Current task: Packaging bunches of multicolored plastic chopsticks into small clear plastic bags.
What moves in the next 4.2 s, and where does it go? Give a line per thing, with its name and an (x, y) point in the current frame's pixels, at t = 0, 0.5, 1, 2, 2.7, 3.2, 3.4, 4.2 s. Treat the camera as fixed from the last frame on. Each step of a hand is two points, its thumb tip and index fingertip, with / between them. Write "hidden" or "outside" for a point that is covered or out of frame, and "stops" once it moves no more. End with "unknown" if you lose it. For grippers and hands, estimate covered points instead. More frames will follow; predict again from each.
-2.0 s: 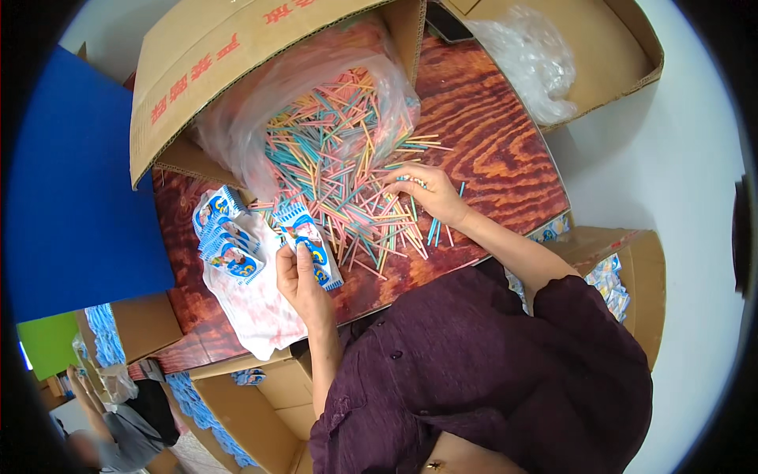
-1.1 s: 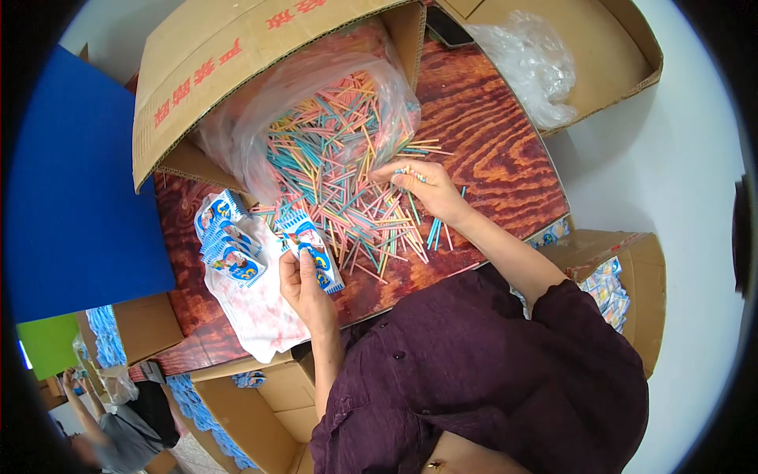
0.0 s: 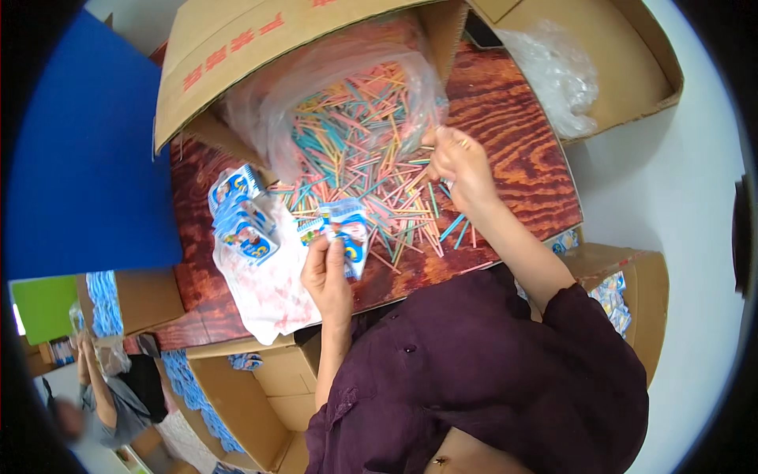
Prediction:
blue and white printed plastic bag: (347, 237) (370, 249) (363, 232) (333, 259) (243, 241) (251, 250) stops
blue and white printed plastic bag: (313, 233) (313, 233) (313, 233) (313, 233) (313, 233) (322, 246) (316, 246) (328, 253)
bunch of multicolored plastic sticks: (447, 178) (362, 205) (351, 224) hidden hidden hidden hidden hidden
left hand: (337, 245)/(337, 240) (350, 254)/(350, 249) (344, 253)/(341, 244) (314, 257)/(319, 240) (233, 243)/(224, 241) (333, 252)/(323, 250) (330, 257)/(323, 258) (324, 257)/(326, 260)
right hand: (441, 133)/(426, 146) (353, 138)/(327, 178) (337, 267)/(307, 191) (344, 261)/(316, 236) (358, 249)/(344, 240) (356, 243)/(348, 236) (347, 237)/(344, 234) (337, 233)/(343, 236)

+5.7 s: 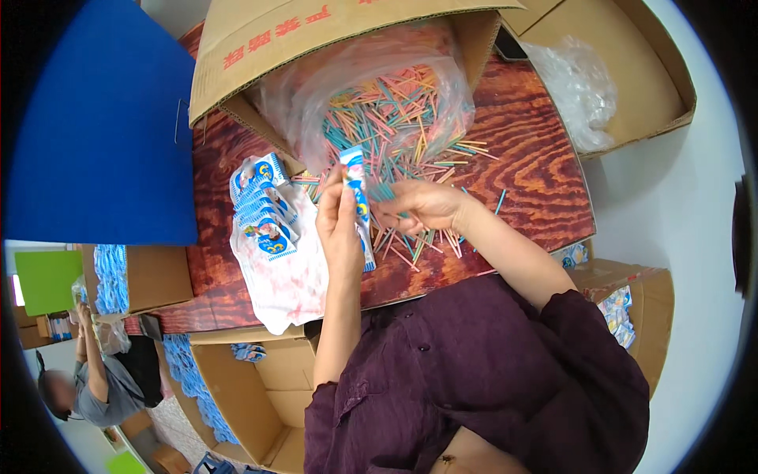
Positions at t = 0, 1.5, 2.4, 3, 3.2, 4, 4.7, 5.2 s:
blue and white printed plastic bag: (356, 196) (339, 213) (396, 207) (371, 195) (358, 176) (365, 197) (376, 221) (418, 237)
bunch of multicolored plastic sticks: (385, 199) (463, 172) (436, 188) (427, 214) (442, 208) (457, 209) (469, 192) (432, 181)
left hand: (342, 192)/(350, 192) (335, 221)/(338, 213) (375, 210)/(380, 209) (360, 199)/(365, 196) (341, 188)/(348, 185) (350, 208)/(356, 206) (354, 229)/(359, 227) (389, 240)/(391, 236)
right hand: (382, 203)/(379, 208) (441, 165)/(440, 168) (422, 191)/(415, 193) (401, 225)/(400, 213) (410, 221)/(413, 213) (425, 210)/(427, 205) (450, 190)/(447, 189) (433, 134)/(415, 147)

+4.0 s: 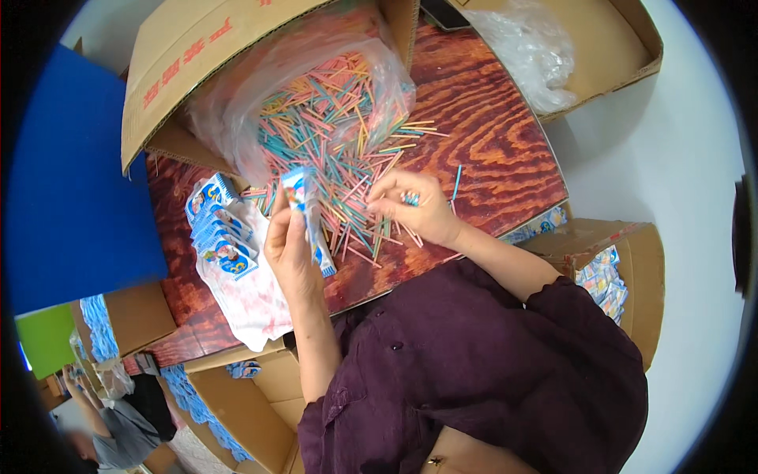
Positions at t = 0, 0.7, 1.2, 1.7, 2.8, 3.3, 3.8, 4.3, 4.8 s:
blue and white printed plastic bag: (302, 207) (318, 231) (365, 239) (354, 239) (333, 254) (325, 260) (248, 283) (223, 259) (229, 265)
blue and white printed plastic bag: (323, 258) (323, 258) (323, 258) (323, 258) (323, 258) (323, 258) (323, 258) (323, 258) (299, 244)
bunch of multicolored plastic sticks: (409, 198) (423, 176) (372, 175) (345, 227) hidden hidden hidden hidden hidden
left hand: (298, 217)/(303, 214) (307, 237)/(311, 234) (342, 243)/(343, 238) (333, 245)/(329, 241) (321, 261)/(322, 247) (325, 261)/(326, 250) (254, 284)/(249, 278) (212, 260)/(205, 256) (322, 254)/(311, 253)
right hand: (374, 205)/(376, 199) (401, 178)/(398, 176) (366, 125)/(348, 143) (340, 259)/(311, 206) (345, 171)/(342, 161) (328, 253)/(324, 244) (262, 372)/(248, 361) outside (327, 326)/(319, 317)

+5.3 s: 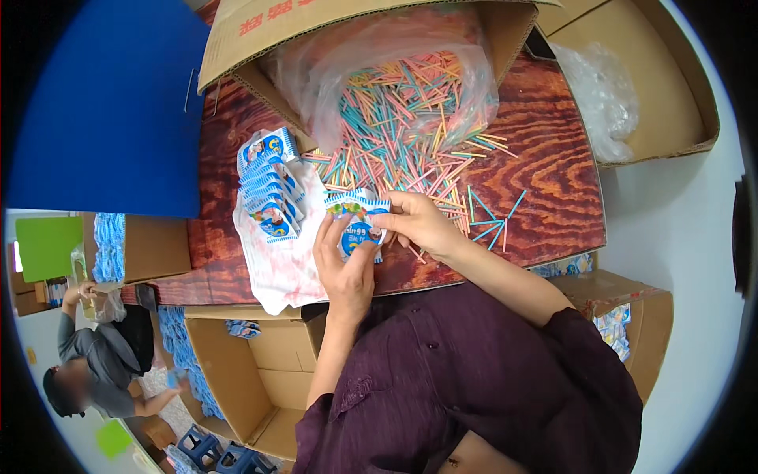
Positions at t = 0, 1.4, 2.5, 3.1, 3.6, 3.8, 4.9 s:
blue and white printed plastic bag: (360, 233) (344, 235) (344, 223) (412, 148) (377, 133) (360, 163) (486, 175)
bunch of multicolored plastic sticks: hidden hidden (429, 171) (416, 191) (421, 179) (423, 151) hidden
left hand: (370, 247)/(368, 241) (336, 241)/(343, 244) (336, 226)/(345, 228) (395, 152)/(402, 159) (366, 146)/(373, 150) (352, 161)/(368, 152) (463, 168)/(460, 163)
right hand: (374, 218)/(372, 219) (411, 197)/(434, 174) (417, 157)/(410, 164) (402, 191)/(399, 196) (403, 170)/(406, 186) (412, 159)/(417, 173) (442, 169)/(443, 158)

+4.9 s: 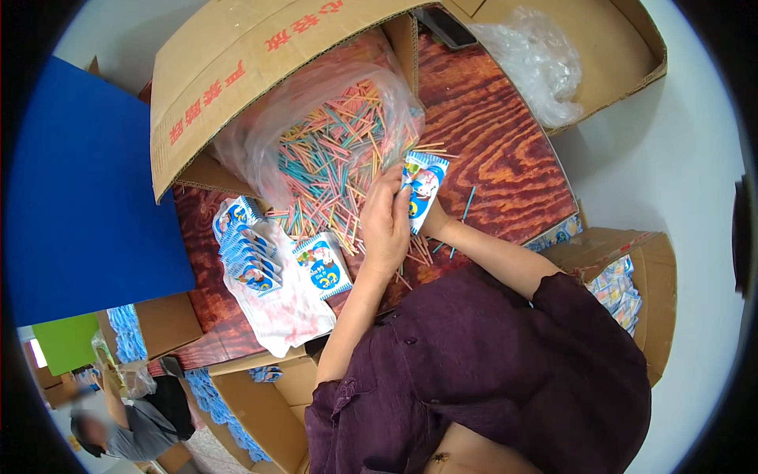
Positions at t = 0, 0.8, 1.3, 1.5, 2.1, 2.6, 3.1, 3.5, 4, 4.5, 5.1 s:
blue and white printed plastic bag: (422, 190) (327, 225) (373, 246) (375, 246) (355, 247) (331, 263) (253, 278) (260, 282) stops
blue and white printed plastic bag: (322, 265) (322, 265) (322, 265) (322, 265) (322, 265) (322, 265) (322, 265) (301, 273) (310, 286) (318, 275) (300, 279)
bunch of multicolored plastic sticks: hidden (411, 203) (395, 192) (382, 202) (357, 234) hidden hidden hidden hidden hidden hidden
left hand: (400, 189)/(398, 185) (323, 231)/(328, 233) (356, 248)/(356, 247) (357, 249)/(357, 247) (346, 257)/(338, 243) (327, 267)/(325, 255) (244, 272)/(237, 276) (324, 259)/(314, 258) (342, 269)/(328, 264) (332, 268)/(336, 271) (317, 270)/(325, 273)
right hand: (386, 193)/(384, 183) (393, 210)/(391, 201) (392, 152)/(371, 170) (377, 162)/(356, 181) (364, 255)/(337, 208) (353, 265)/(321, 238) (358, 259)/(343, 249) (357, 254)/(345, 246) (337, 250)/(340, 251) (343, 238)/(354, 244) (297, 233)/(284, 227)

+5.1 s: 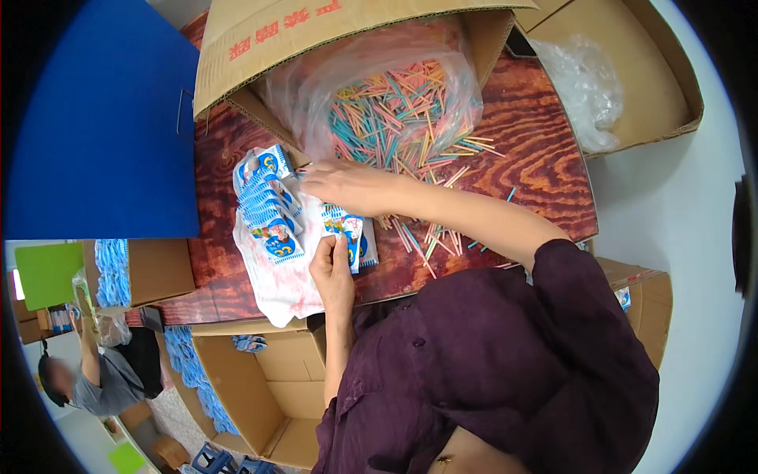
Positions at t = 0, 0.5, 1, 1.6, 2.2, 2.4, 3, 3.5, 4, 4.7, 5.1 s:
blue and white printed plastic bag: (347, 237) (349, 234) (345, 235) (346, 239) (350, 239) (348, 237) (342, 230) (341, 220) (342, 224) (345, 204) (397, 187)
bunch of multicolored plastic sticks: hidden hidden hidden hidden hidden hidden (394, 116) (404, 148) (381, 155) (406, 160) (420, 171)
left hand: (340, 239)/(348, 245) (343, 238)/(348, 241) (335, 240)/(342, 243) (340, 241)/(345, 245) (342, 239)/(346, 242) (340, 238)/(345, 239) (332, 233)/(339, 234) (332, 226)/(340, 227) (334, 229)/(340, 230) (337, 214)/(345, 214) (377, 188)/(381, 187)
right hand: (328, 197)/(315, 187) (368, 189)/(357, 186) (362, 171)/(357, 166) (333, 191)/(330, 184) (357, 193)/(354, 186) (363, 188)/(361, 184) (383, 109)/(380, 113) (397, 133)/(386, 134) (380, 162)/(375, 155) (390, 155)/(391, 165) (389, 195)/(387, 194)

